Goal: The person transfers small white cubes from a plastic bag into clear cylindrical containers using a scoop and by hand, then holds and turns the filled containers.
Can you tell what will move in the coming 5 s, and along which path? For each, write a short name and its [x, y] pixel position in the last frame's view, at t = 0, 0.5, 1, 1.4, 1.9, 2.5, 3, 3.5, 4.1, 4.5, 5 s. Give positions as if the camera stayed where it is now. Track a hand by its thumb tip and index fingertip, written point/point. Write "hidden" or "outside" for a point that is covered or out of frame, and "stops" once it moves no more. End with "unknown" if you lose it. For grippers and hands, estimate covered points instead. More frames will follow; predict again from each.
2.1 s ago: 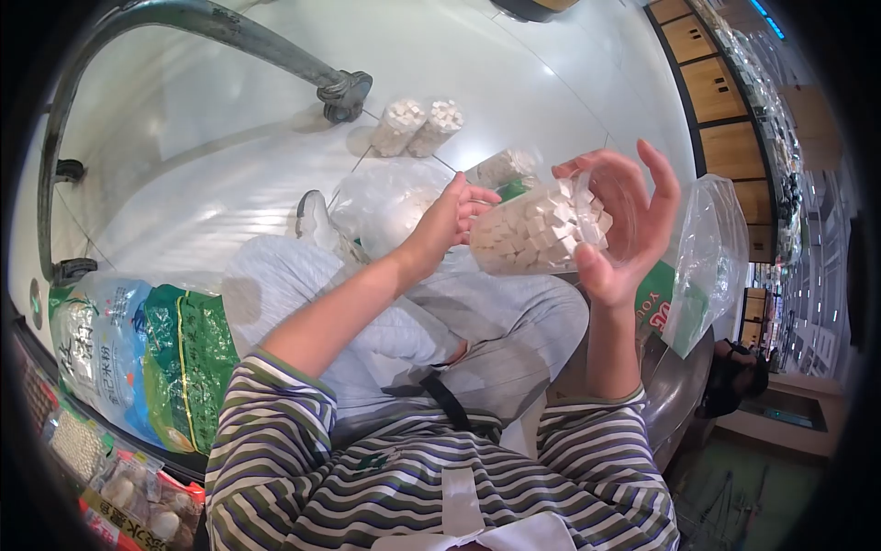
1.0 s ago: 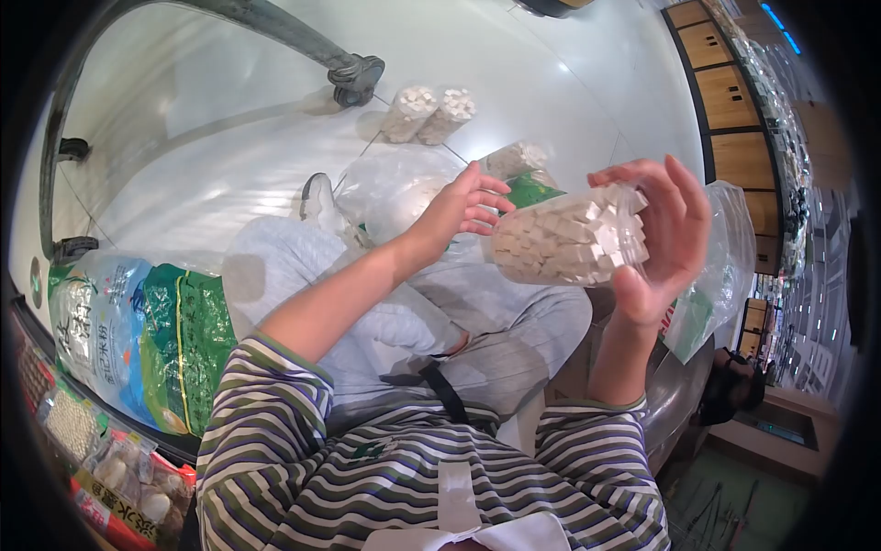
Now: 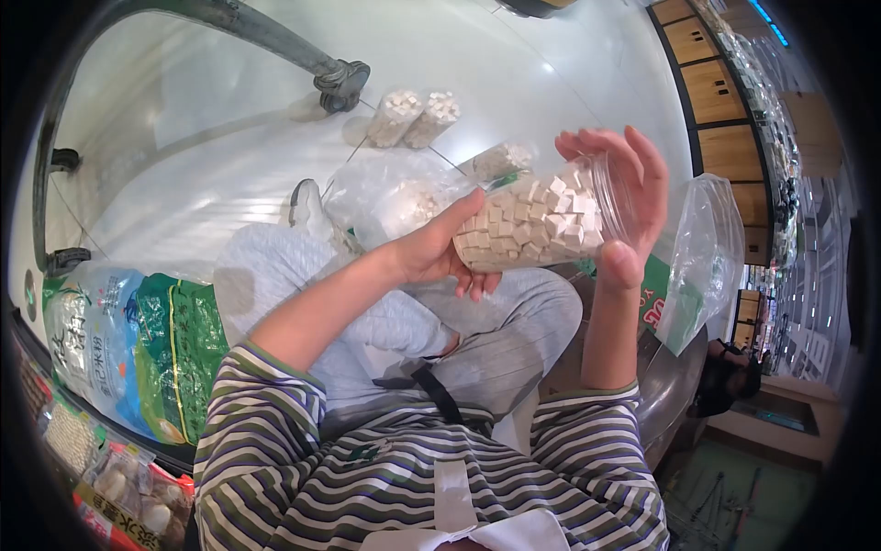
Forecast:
clear jar of white cubes: [537, 220] [527, 215] [537, 218] [543, 203] [553, 202] [508, 208] [488, 217] [435, 134] [441, 145] stops
clear lidded jar of white cubes: [497, 163] [497, 163] [497, 163] [497, 163] [497, 163] [497, 163] [497, 163] [510, 156] [512, 152] [525, 142] [565, 130]
left hand: [471, 183]/[519, 248] [488, 278]/[478, 180] [498, 267]/[484, 181] [512, 278]/[486, 183] [518, 279]/[491, 193] [511, 263]/[498, 193] [486, 254]/[471, 197] [452, 169]/[424, 121] [456, 178]/[433, 135] unknown
right hand: [615, 250]/[630, 120] [576, 261]/[612, 146] [597, 229]/[624, 129] [620, 176]/[631, 111] [643, 167]/[624, 119] [540, 205]/[534, 133] [524, 115]/[529, 108] [533, 151]/[541, 140] [535, 138]/[550, 133] [560, 130]/[539, 133] [565, 138]/[537, 128]

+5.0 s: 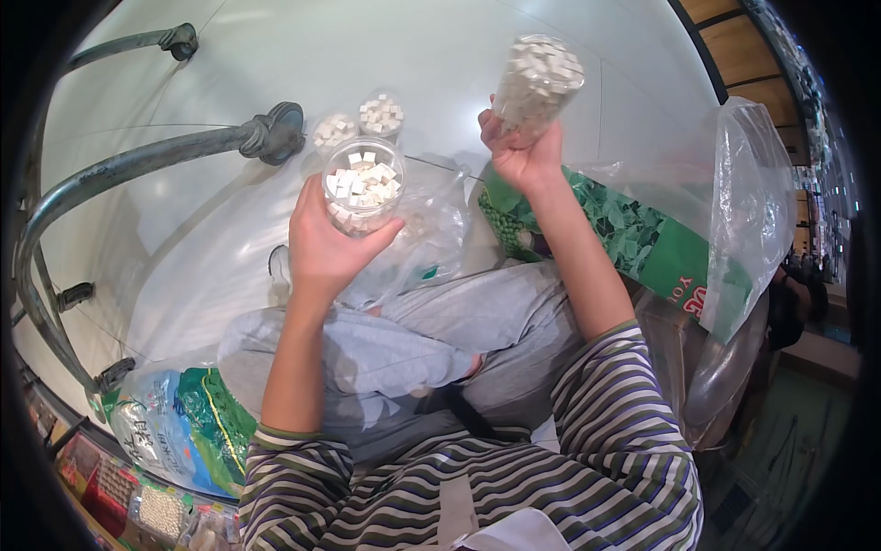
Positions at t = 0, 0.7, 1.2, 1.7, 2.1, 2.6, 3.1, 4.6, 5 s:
clear jar of white cubes: [362, 187] [376, 192] [379, 195] [437, 230] [445, 243] [435, 241] [446, 245] [406, 118] [406, 118]
clear lidded jar of white cubes: [534, 87] [541, 97] [506, 129] [481, 129] [489, 135] stops
clear lidded jar of white cubes: [381, 116] [381, 116] [381, 116] [381, 116] [381, 116] [423, 122] [467, 125] [577, 180] [510, 189]
left hand: [396, 219]/[351, 180] [406, 227]/[365, 183] [403, 229]/[364, 183] [443, 262]/[413, 204] [442, 270]/[417, 216] [439, 271]/[406, 216] [450, 275]/[424, 219] [411, 160]/[374, 131] [469, 233]/[475, 213]
right hand: [535, 98]/[495, 99] [541, 111]/[502, 107] [522, 109]/[548, 87] [477, 118]/[503, 89] [458, 122]/[475, 82] [425, 103]/[443, 80] [508, 105]/[519, 82] [673, 154]/[605, 58] [618, 136]/[521, 64]

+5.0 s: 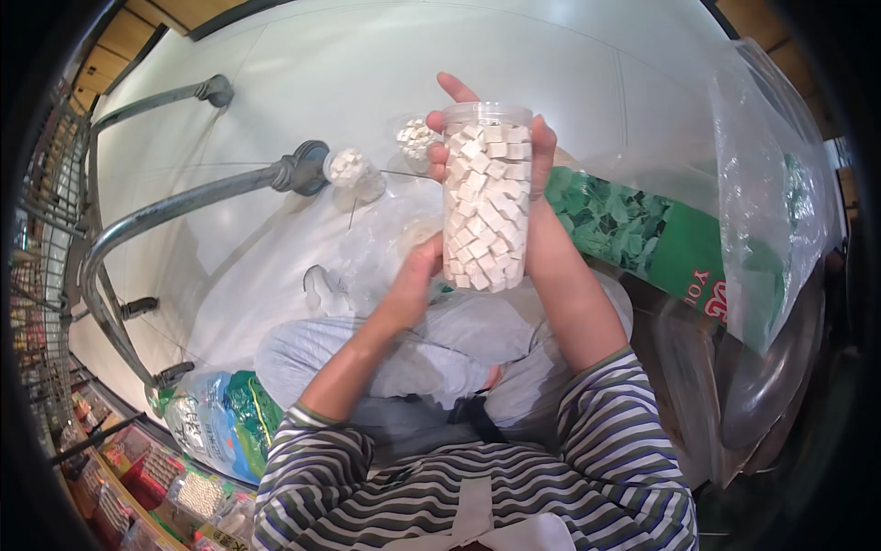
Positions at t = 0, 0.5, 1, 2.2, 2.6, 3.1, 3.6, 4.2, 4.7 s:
clear lidded jar of white cubes: [487, 197] [401, 183] [430, 176] [414, 198] [424, 213] [439, 191] [501, 210] [419, 217] [403, 226]
left hand: [434, 244]/[461, 225] [423, 243]/[370, 195] [367, 215]/[428, 203] [369, 222]/[415, 204] [355, 226]/[401, 207] [349, 231]/[395, 202] [348, 215]/[406, 198] [328, 249]/[341, 189] [346, 257]/[320, 187]
right hand: [566, 119]/[445, 77] [381, 172]/[404, 107] [444, 136]/[407, 126] [358, 251]/[390, 148] [352, 277]/[383, 161] [457, 153]/[470, 96] [451, 232]/[477, 141] [453, 151]/[418, 157] [441, 180]/[416, 186]

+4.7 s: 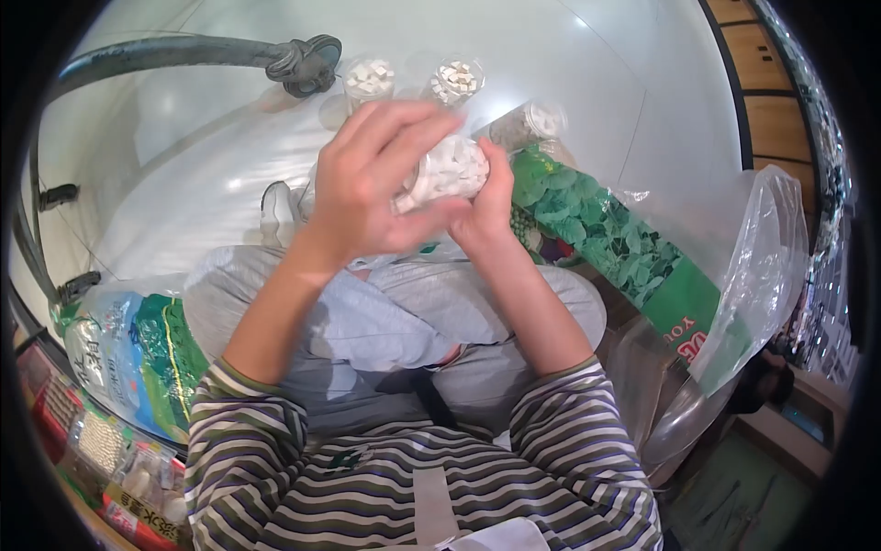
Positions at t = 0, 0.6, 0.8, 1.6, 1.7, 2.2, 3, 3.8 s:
clear lidded jar of white cubes: [443, 175] [420, 153] [429, 160] [430, 156] [437, 179] [431, 157] [567, 50] hidden
left hand: [440, 202]/[417, 87] [353, 108]/[389, 92] [353, 114]/[390, 110] [372, 121]/[383, 115] [373, 148]/[383, 121] [366, 136]/[387, 131] [407, 130]/[417, 126] [255, 410]/[236, 374]
right hand: [492, 141]/[456, 134] [509, 134]/[460, 125] [519, 171]/[517, 118] [512, 147]/[493, 123] [520, 172]/[506, 135] [503, 158]/[500, 130] [584, 53]/[632, 38] [487, 102]/[511, 46]

